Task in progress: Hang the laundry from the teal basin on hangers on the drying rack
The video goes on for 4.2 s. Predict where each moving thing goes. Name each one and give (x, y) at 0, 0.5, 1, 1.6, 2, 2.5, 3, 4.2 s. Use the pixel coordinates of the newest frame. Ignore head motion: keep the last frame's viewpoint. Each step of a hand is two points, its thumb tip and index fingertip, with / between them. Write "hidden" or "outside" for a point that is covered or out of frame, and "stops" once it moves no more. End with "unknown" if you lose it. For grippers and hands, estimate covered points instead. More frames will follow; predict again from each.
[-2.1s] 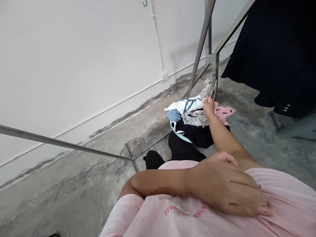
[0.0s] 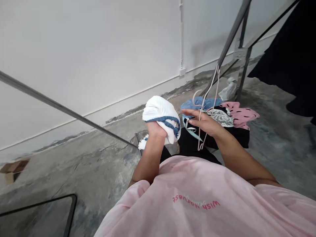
pale pink hanger: (208, 105) (193, 112) (234, 103) (221, 100) (218, 96) (211, 91) (176, 115) (184, 121)
white top with blue trim: hidden (171, 123) (188, 124) (185, 128) (164, 132) (161, 133) (167, 134) (169, 133)
right hand: (187, 123)/(181, 112) (189, 114)/(193, 114) (210, 104)/(209, 106) (203, 107)/(203, 108) (198, 113)/(201, 100) (238, 111)/(224, 120) (197, 125)/(189, 127) (193, 122)/(190, 124)

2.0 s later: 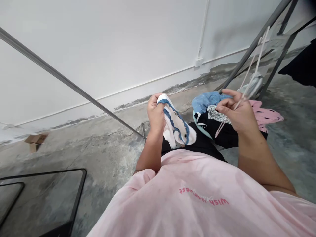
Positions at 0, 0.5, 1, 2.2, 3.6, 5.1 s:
pale pink hanger: (245, 89) (245, 80) (195, 105) (200, 113) (212, 107) (191, 96)
white top with blue trim: (175, 124) (171, 124) (179, 125) (180, 125) (193, 122) (191, 116)
left hand: (166, 100)/(166, 98) (166, 103)/(169, 98) (167, 103)/(169, 97) (146, 102)/(148, 96) (160, 101)/(158, 100) (149, 103)/(152, 101)
right hand: (217, 107)/(222, 92) (280, 107)/(253, 117) (220, 118)/(207, 120) (210, 116)/(205, 118) (221, 103)/(219, 107) (252, 98)/(244, 96)

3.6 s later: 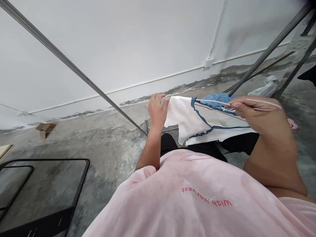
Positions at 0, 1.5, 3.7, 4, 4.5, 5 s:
pale pink hanger: (222, 107) (201, 94) hidden hidden hidden hidden
white top with blue trim: (200, 122) (199, 115) (25, 16) (8, 51) (16, 53) (101, 53)
left hand: (168, 97)/(166, 96) (158, 98)/(161, 96) (144, 112)/(150, 109) (142, 112)/(148, 111) (148, 110)/(153, 111) (189, 107)/(188, 111)
right hand: (232, 103)/(229, 107) (268, 99)/(259, 97) unknown

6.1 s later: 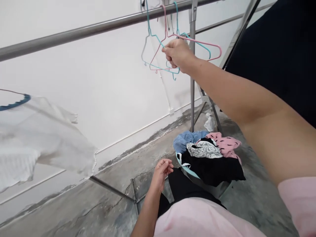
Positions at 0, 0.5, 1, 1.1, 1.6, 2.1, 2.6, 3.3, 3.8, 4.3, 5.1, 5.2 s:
teal hanger: (157, 54) (192, 92) (207, 123) (205, 117) (224, 152) (225, 130) (237, 141) (201, 138) (208, 142) (205, 150) (208, 148) (215, 146)
black top with white lace collar: (205, 156) (205, 156) (205, 156) (205, 156) (201, 156) (207, 147) (200, 145) (177, 163) (180, 168) (192, 156) (191, 146) (191, 138)
left hand: (169, 160)/(171, 163) (167, 163)/(169, 165) (171, 164)/(172, 166) (171, 164)/(173, 166) (172, 165)/(174, 167) (170, 166)/(172, 168) (178, 168)/(177, 162) (172, 160)/(170, 152) (173, 160)/(175, 154) (180, 165)/(178, 156) unknown
right hand: (163, 51)/(165, 53) (203, 110)/(204, 105) (204, 127)/(205, 129) (207, 129)/(208, 129) (207, 155)/(208, 149) (215, 138)/(215, 135) (204, 133)/(212, 131) (184, 152)/(183, 153) (181, 158)/(179, 149) (195, 135)/(199, 136) (203, 131)/(205, 132) (211, 129)/(212, 130)

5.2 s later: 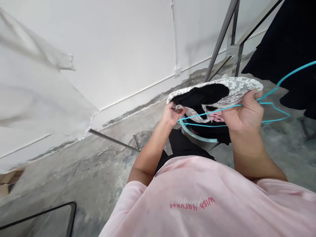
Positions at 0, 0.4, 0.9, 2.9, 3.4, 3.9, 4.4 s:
teal hanger: (242, 111) (246, 115) (252, 114) (255, 93) (204, 118) (223, 117) (198, 126)
black top with white lace collar: (207, 100) (203, 108) (203, 108) (179, 128) (178, 129) (185, 124) (175, 129)
left hand: (176, 102)/(179, 100) (175, 109)/(175, 111) unknown
right hand: (244, 88)/(247, 89) (236, 90)/(240, 89) (243, 91)/(248, 92) outside/(305, 83) (208, 120)/(202, 121) (219, 118)/(213, 115) (194, 128)/(192, 129)

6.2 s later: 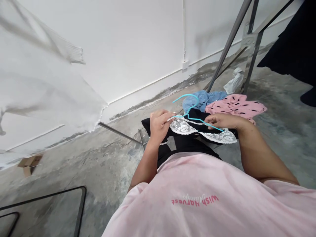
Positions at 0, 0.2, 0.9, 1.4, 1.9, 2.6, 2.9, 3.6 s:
teal hanger: (190, 122) (190, 117) (162, 108) (162, 108) (159, 109) (171, 114) stops
black top with white lace collar: (193, 132) (197, 122) (189, 114) (188, 118) (187, 117) (185, 127) stops
left hand: (175, 117)/(176, 116) (176, 118)/(178, 115) (154, 112)/(153, 109) (153, 113)/(153, 111) (150, 113)/(151, 111) (157, 116)/(158, 113) (159, 116)/(160, 113) (157, 116)/(157, 113)

